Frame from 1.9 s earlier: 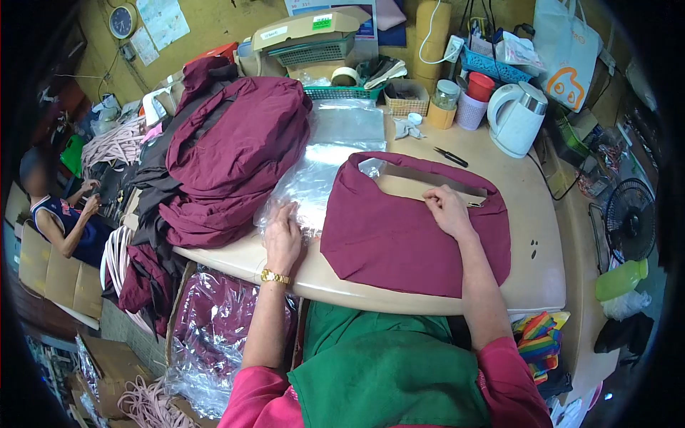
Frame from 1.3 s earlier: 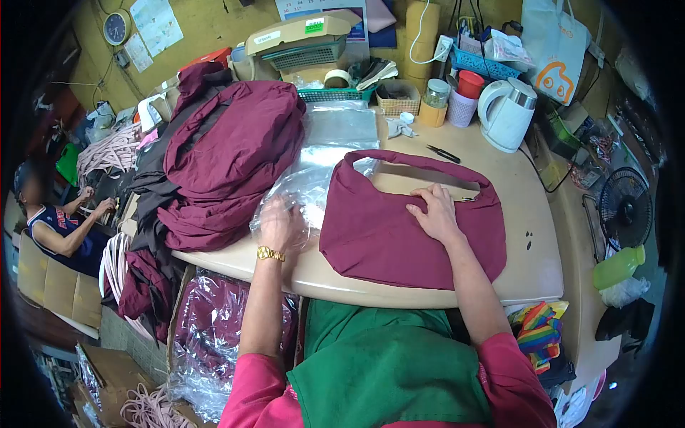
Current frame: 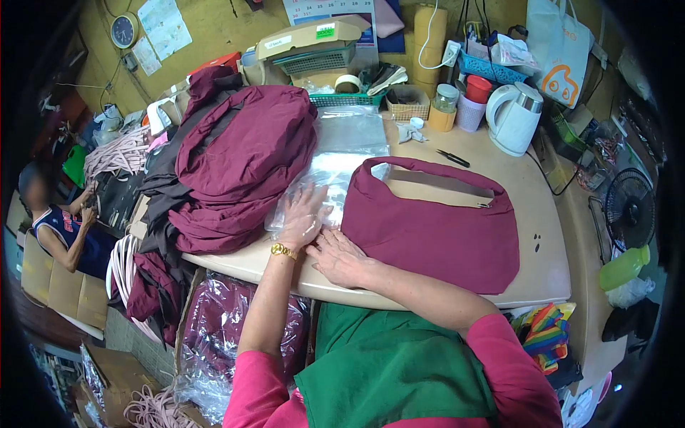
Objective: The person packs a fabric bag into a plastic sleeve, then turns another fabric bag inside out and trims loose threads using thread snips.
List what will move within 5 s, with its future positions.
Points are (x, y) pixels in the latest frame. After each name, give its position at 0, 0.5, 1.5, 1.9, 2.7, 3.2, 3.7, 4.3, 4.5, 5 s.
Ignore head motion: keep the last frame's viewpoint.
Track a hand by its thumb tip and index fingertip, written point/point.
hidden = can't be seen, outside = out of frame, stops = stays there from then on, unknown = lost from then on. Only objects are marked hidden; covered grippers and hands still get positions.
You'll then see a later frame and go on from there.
clear plastic sleeve: (326, 184) (323, 186) (236, 239) (183, 314) (376, 286) (378, 282) (378, 279) (390, 285) (402, 286) (415, 290)
left hand: (325, 203)/(320, 182) (302, 227)/(301, 211) (83, 308)/(89, 306) (64, 335)/(62, 328) (368, 262)/(365, 237) (334, 259)/(311, 230) (339, 202)/(329, 190) (433, 224)/(429, 189) (437, 243)/(425, 240) (435, 244)/(437, 239)
right hand: (314, 264)/(310, 245) (315, 248)/(317, 240) (281, 235)/(283, 232) (285, 240)/(279, 222) (432, 240)/(428, 240) (439, 243)/(437, 244) (436, 245)/(433, 246) (441, 240)/(436, 241) (456, 229)/(453, 234) (465, 233)/(459, 241)

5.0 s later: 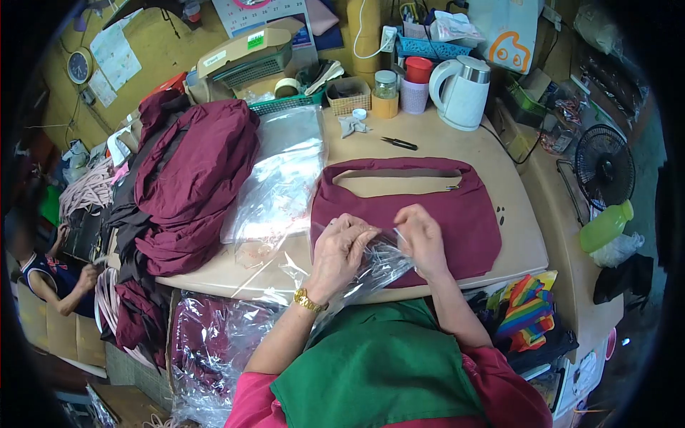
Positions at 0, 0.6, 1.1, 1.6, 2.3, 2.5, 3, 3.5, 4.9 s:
clear plastic sleeve: (359, 284) (399, 276) (391, 270) (354, 268) (378, 252) (349, 263) (369, 255) (356, 263) (308, 178)
left hand: (371, 234)/(374, 228) (355, 321)/(352, 315) (325, 287)/(327, 278) (284, 243)/(292, 243) (303, 275)/(304, 266) (254, 242)/(272, 237) (282, 265)/(298, 264) (261, 270)/(275, 272) (381, 231)/(370, 199)
right hand: (404, 218)/(399, 227) (503, 183)/(493, 188) (504, 208)/(485, 215) (443, 251)/(442, 245) (451, 232)/(448, 239) (454, 246)/(441, 247) (487, 219)/(467, 229) (472, 242)/(452, 234) (425, 269)/(437, 231)

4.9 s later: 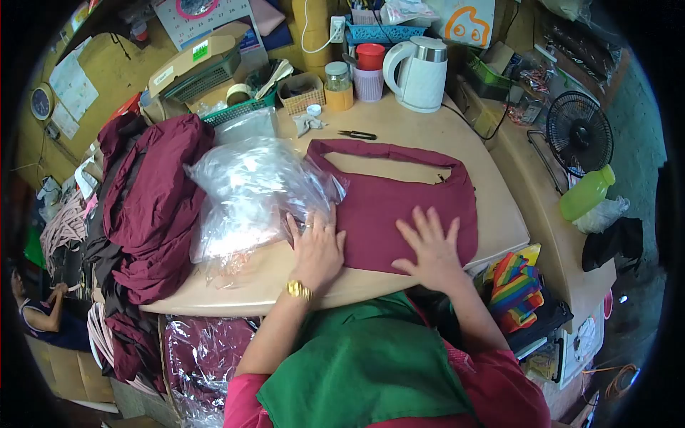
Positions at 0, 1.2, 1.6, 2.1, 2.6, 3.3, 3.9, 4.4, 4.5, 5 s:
maroon fabric shoulder bag: (391, 217) (352, 252) (371, 262) (468, 170) (284, 205) (383, 198) (400, 181) (411, 190) (403, 195) (384, 201)
clear plastic sleeve: (262, 187) (276, 237) (283, 252) (251, 195) (295, 226) (392, 214) (407, 198) (417, 199) (413, 206) (401, 216)
left hand: (344, 231)/(328, 199) (237, 298)/(227, 279) (250, 307)/(251, 313) (213, 226)/(223, 170) (392, 279)/(428, 238) (417, 309)/(467, 271) (357, 268)/(331, 218) (367, 187)/(352, 162) (385, 210)/(380, 194) (420, 235)/(436, 217)
right hand: (396, 264)/(404, 222) (332, 231)/(320, 213) (357, 256)/(343, 229) (502, 173)/(506, 152) (285, 185)/(291, 157) (341, 228)/(330, 192) (344, 210)/(326, 191) (340, 226)/(336, 186) (338, 227)/(335, 186) (339, 213)/(342, 177)

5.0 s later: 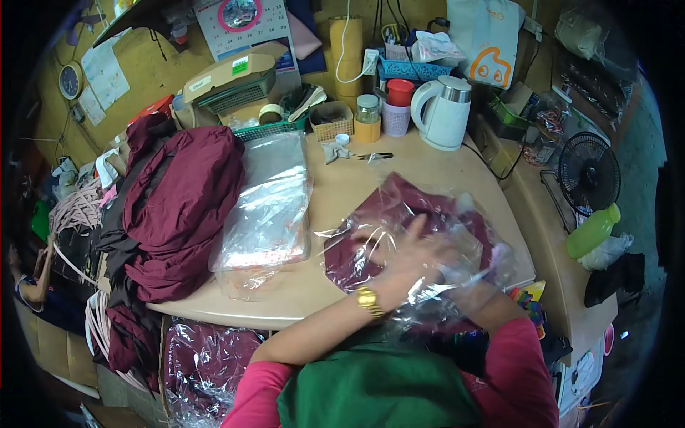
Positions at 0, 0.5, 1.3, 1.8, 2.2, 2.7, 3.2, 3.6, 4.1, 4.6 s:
maroon fabric shoulder bag: (405, 233) (390, 234) (407, 218) (401, 213) (399, 211) (397, 223) (393, 222) (386, 214) (285, 231) (288, 246)
clear plastic sleeve: (420, 248) (406, 256) (433, 231) (425, 229) (424, 235) (428, 235) (423, 239) (417, 222) (349, 227) (345, 235)
left hand: (436, 267)/(452, 251) (392, 265)/(392, 233) (436, 278)/(458, 242) (415, 311)/(415, 306) (388, 263)/(392, 257) (346, 214)/(331, 216) (351, 211)/(342, 215) (341, 195)/(332, 198) (232, 270)/(219, 264) (302, 207)/(283, 183)
right hand: (360, 241)/(366, 207) (366, 229)/(367, 198) (392, 184)/(400, 160) (334, 232)/(331, 205) (330, 240)/(326, 210) (398, 174)/(412, 154) (400, 247)/(395, 221) (441, 243)/(443, 238) (478, 252)/(479, 258) (408, 195)/(404, 196)

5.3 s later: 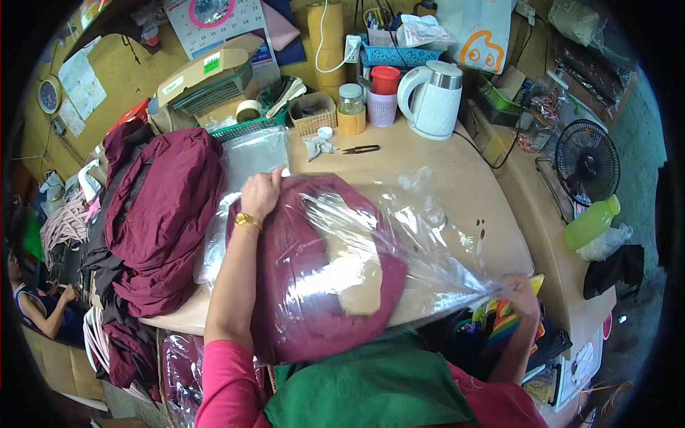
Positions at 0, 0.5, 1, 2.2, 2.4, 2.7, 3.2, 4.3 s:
maroon fabric shoulder bag: (302, 265) (313, 271) (302, 269) (345, 282) (300, 271) (258, 259) (270, 289) (268, 288)
clear plastic sleeve: (359, 259) (372, 261) (358, 259) (363, 210) (336, 227) (311, 241) (332, 279) (322, 281)
left hand: (283, 169)/(274, 185) (299, 174)/(290, 185) (256, 162)/(249, 176) (282, 258)/(273, 233) unknown
right hand: (497, 293)/(499, 290) (337, 249)/(338, 208) (449, 193)/(462, 189) outside unknown

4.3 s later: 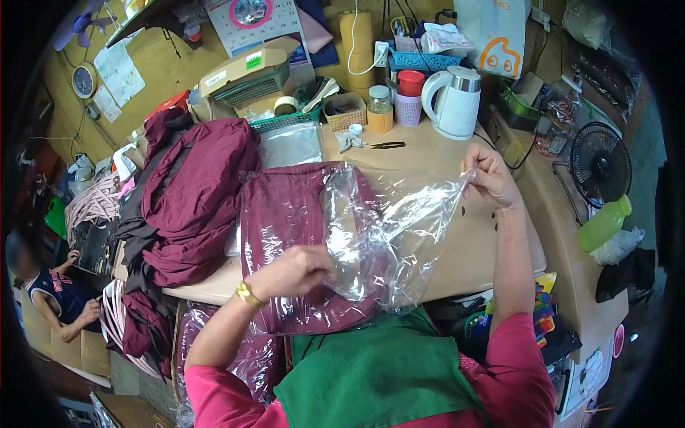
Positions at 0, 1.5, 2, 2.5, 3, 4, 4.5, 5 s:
maroon fabric shoulder bag: (300, 244) (313, 251) (316, 251) (324, 249) (325, 245) (306, 243) stops
clear plastic sleeve: (348, 241) (339, 231) (339, 231) (350, 224) (354, 225) (327, 243) stops
left hand: (322, 280)/(334, 267) (235, 211)/(226, 215) (235, 206)/(226, 214) (233, 195)/(227, 202) (210, 175)/(216, 186) (364, 229)/(371, 225) (364, 232)/(370, 221) (365, 239)/(364, 238)
right hand: (467, 178)/(468, 172) (469, 133)/(459, 141) (435, 160)/(436, 163) (481, 142)/(474, 142) (506, 174)/(503, 171) (393, 202)/(390, 193) (372, 206)/(371, 198) (384, 208)/(391, 191)

